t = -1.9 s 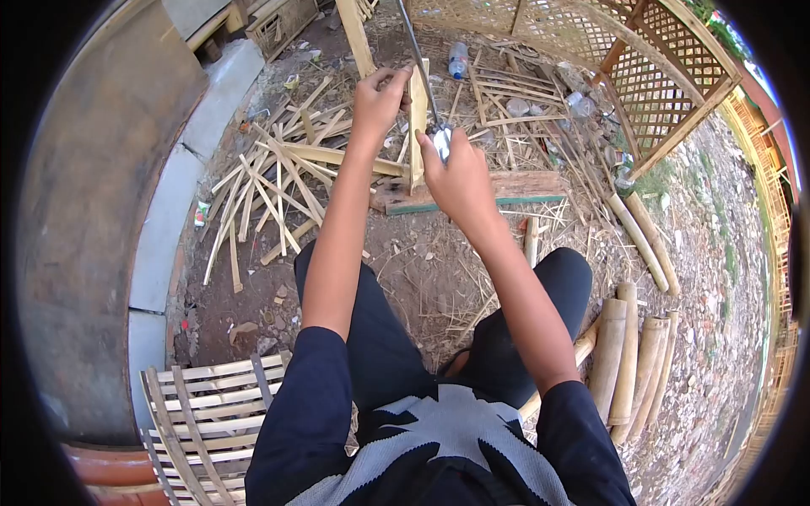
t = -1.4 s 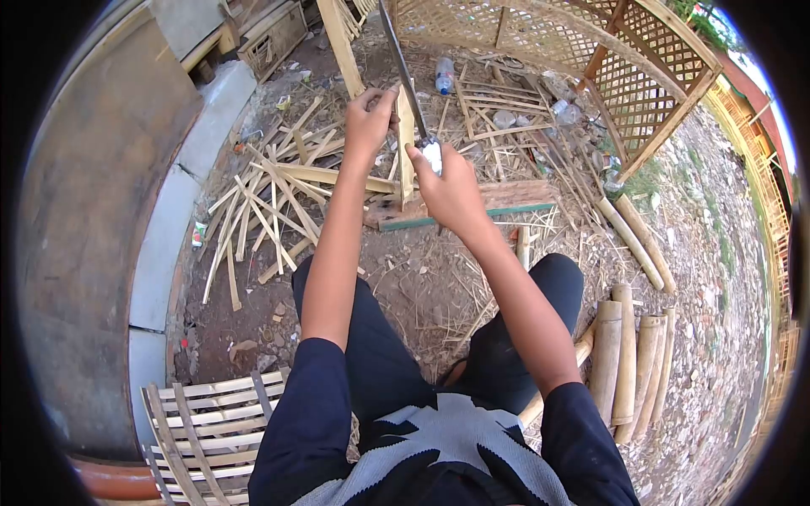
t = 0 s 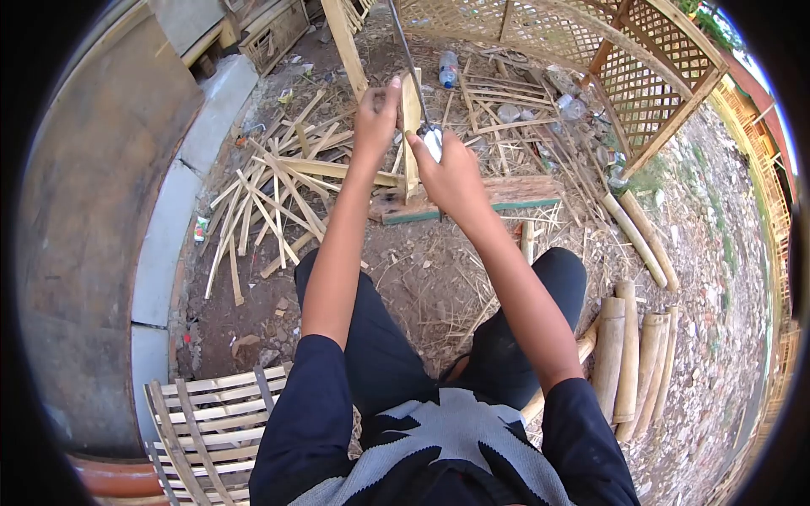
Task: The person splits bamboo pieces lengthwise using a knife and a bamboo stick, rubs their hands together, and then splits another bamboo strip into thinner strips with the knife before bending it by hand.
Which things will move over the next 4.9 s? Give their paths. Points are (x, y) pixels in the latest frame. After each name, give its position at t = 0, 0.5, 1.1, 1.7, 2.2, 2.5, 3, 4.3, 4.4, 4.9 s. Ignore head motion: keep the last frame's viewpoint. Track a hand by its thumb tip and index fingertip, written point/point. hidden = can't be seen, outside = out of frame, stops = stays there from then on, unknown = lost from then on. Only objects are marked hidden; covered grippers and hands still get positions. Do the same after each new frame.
long knife with silver handle: (416, 89) (428, 98) (418, 86) (415, 92) (419, 89) (421, 89) (419, 89) (429, 104) (420, 106) (420, 119)
thick round bamboo stick: (528, 242) (528, 242) (528, 242) (528, 242) (528, 242) (554, 218) hidden (475, 36) outside (457, 37)
wide bamboo slat: (410, 126) (423, 102) (427, 129) (423, 125) (420, 122) (420, 123) (420, 120) (426, 105) (419, 104) (418, 113)
left hand: (397, 83)/(397, 99) (420, 140)/(437, 145) (401, 122)/(406, 151) (401, 119)/(406, 152) (404, 126)/(409, 157) (403, 131)/(409, 157) (404, 130)/(408, 160) (412, 138)/(417, 155) (406, 145)/(415, 160) (408, 167)/(418, 185)
right hand: (414, 141)/(433, 151) (432, 131)/(426, 146) (561, 274)/(562, 282) (543, 307)/(549, 315) (547, 291)/(554, 296) (568, 240)/(579, 246) (708, 56)/(719, 59) (539, 88)/(543, 70) (564, 18)/(577, 10) (520, 96)/(527, 79)

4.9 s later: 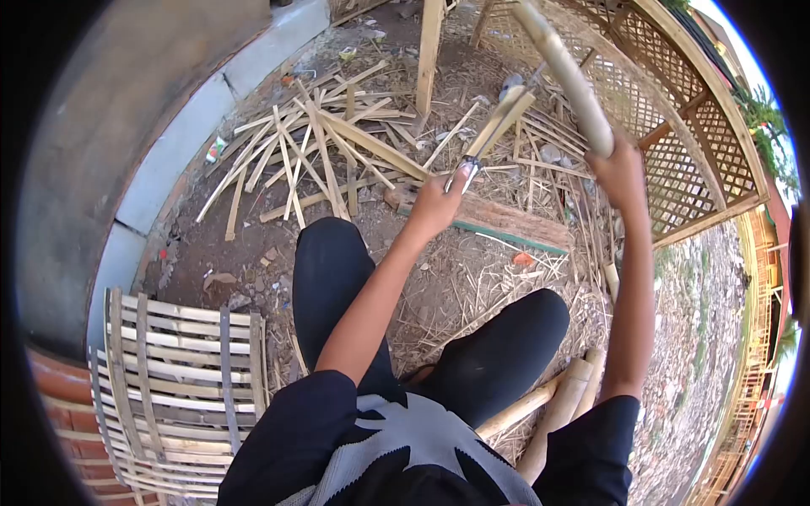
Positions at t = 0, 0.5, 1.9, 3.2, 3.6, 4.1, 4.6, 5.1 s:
long knife with silver handle: (489, 134) (451, 137) (443, 153) (443, 168) (443, 170) (436, 167) (444, 184) (446, 187)
thick round bamboo stick: (571, 81) (516, 104) (648, 52) (634, 84) (519, 125) (505, 141) (502, 145) (496, 146)
wide bamboo slat: (489, 126) (460, 115) (454, 119) (458, 121) (459, 114) (450, 107) (474, 117) (464, 113)
narrow split bamboo strip: (504, 126) (469, 126) (463, 128) (469, 127) (470, 123) (461, 118) (483, 127) (475, 122)
left hand: (460, 174)/(458, 194) (434, 166)/(436, 196) (428, 183)/(425, 213) (428, 191)/(424, 220) (427, 190)/(422, 218) (424, 183)/(418, 212) (432, 199)/(422, 228) (443, 194)/(443, 214)
right hand: (589, 154)/(600, 142) (536, 168)/(546, 149) (626, 84)/(638, 86) (608, 118)/(617, 117) (527, 175)/(535, 160) (507, 183)/(514, 170) (500, 193)/(510, 183) (491, 190)/(501, 182)

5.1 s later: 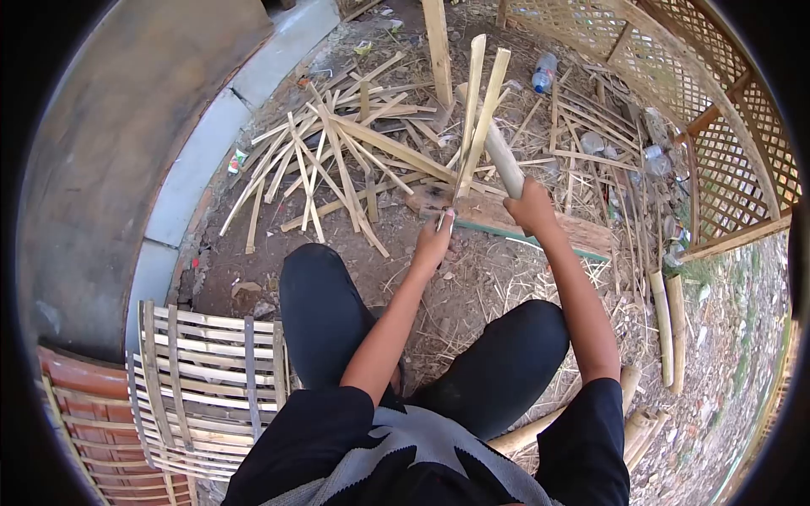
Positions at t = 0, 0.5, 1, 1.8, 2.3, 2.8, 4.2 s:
long knife with silver handle: (456, 197) (438, 165) (464, 178) (453, 191) (454, 198) (457, 217) (461, 236)
thick round bamboo stick: (500, 152) (520, 96) (532, 154) (580, 88) (578, 90) (545, 166) (568, 339)
wide bamboo slat: (471, 109) (432, 105) (516, 117) (490, 107) (488, 110) (484, 122) (463, 151)
narrow split bamboo strip: (485, 119) (447, 111) (528, 126) (505, 116) (510, 121) (573, 195) (494, 266)
left hand: (449, 207)/(455, 228) (431, 202)/(415, 215) (440, 207)/(429, 200) (434, 224)/(429, 223) (434, 230)/(424, 227) (434, 253)/(423, 250) (446, 283)/(437, 273)
right hand: (510, 197)/(523, 187) (532, 162)/(550, 153) (538, 210)/(553, 203) (559, 156)/(572, 152) (562, 154)/(574, 151) (536, 218)/(544, 216) (535, 343)/(542, 338)

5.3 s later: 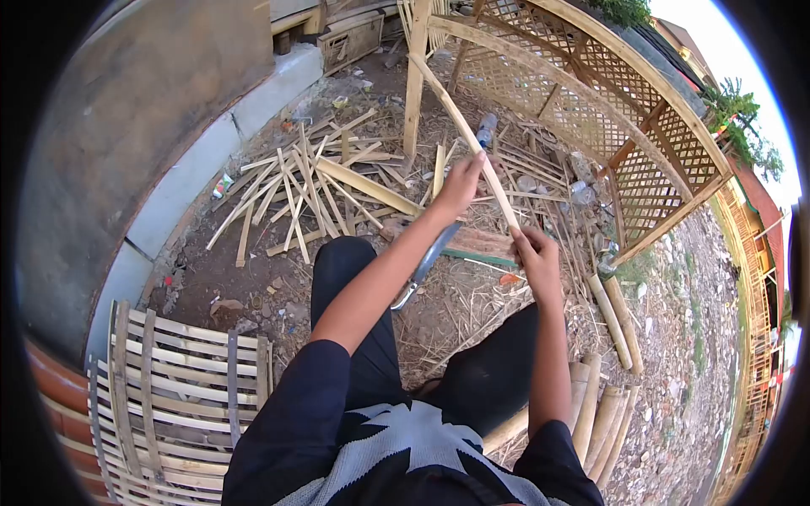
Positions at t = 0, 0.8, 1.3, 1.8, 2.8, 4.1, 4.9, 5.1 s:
narrow split bamboo strip: (472, 142) (394, 153) (394, 157) (400, 158) (392, 165) hidden hidden hidden
left hand: (481, 153)/(497, 165) (404, 154)/(404, 158) (399, 158)/(404, 161) (399, 164)/(404, 161) (392, 157)/(394, 165) (477, 214)/(467, 210) (444, 237)/(437, 233) (436, 225)/(428, 219)
right hand: (514, 232)/(509, 235) (462, 225)/(455, 231) (466, 224)/(466, 226) (468, 225)/(471, 223) (465, 224)/(461, 238) (482, 203)/(486, 206) (468, 260)/(472, 254) (477, 244)/(481, 239)

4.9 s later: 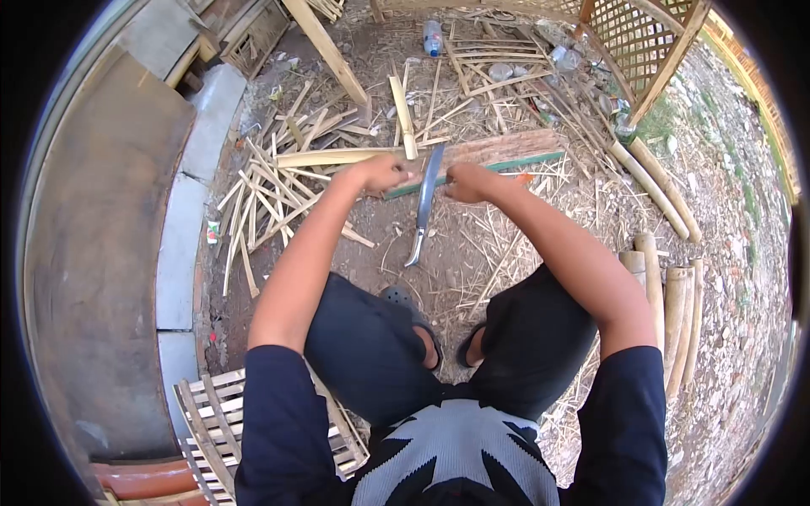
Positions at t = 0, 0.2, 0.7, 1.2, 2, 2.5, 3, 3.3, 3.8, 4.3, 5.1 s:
left hand: (409, 179)/(404, 176) (397, 170)/(388, 166) (439, 157)/(431, 155) (421, 149)/(420, 136) (426, 163)/(422, 156) (415, 176)/(409, 168) (419, 180)/(412, 171) (420, 173)/(417, 164) (440, 147)/(431, 126) (491, 123)/(468, 77) (389, 80)/(425, 84)
right hand: (447, 191)/(452, 182) (450, 169)/(455, 159) (438, 160)/(442, 155) (446, 155)/(450, 142) (454, 205)/(456, 195) (467, 204)/(471, 195) (463, 208)/(468, 199) (460, 202)/(462, 192) (450, 155)/(440, 120) (477, 88)/(442, 100) (379, 164)/(374, 104)

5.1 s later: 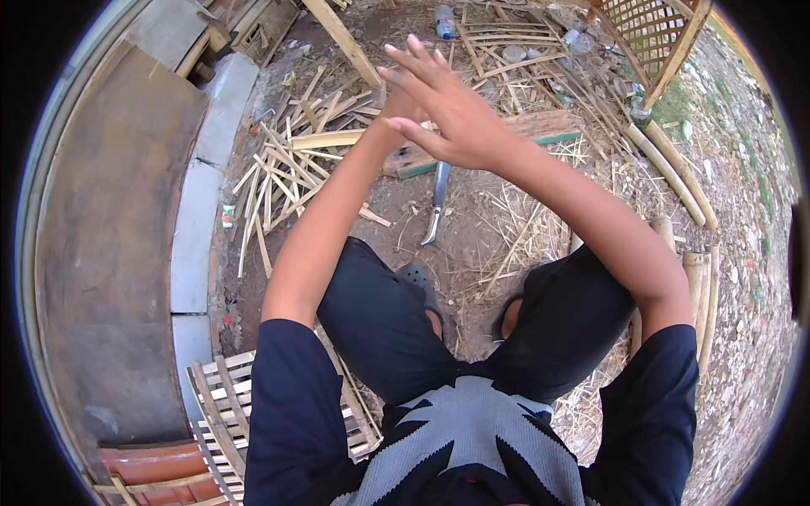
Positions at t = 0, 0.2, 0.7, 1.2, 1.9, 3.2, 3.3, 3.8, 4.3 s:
left hand: (400, 54)/(437, 60) (386, 37)/(465, 44) (348, 32)/(454, 13) (346, 40)/(445, 15) (356, 30)/(453, 15) (366, 34)/(462, 31) (359, 32)/(450, 23) (329, 38)/(423, 21) (353, 27)/(428, 24)
right hand: (392, 128)/(385, 72) (402, 124)/(382, 64) (527, 58)/(516, 73) (445, 66)/(444, 62) (434, 70)/(436, 91) (530, 22)/(461, 37) (538, 20)/(462, 35) (540, 14)/(473, 27) (519, 20)/(468, 37)

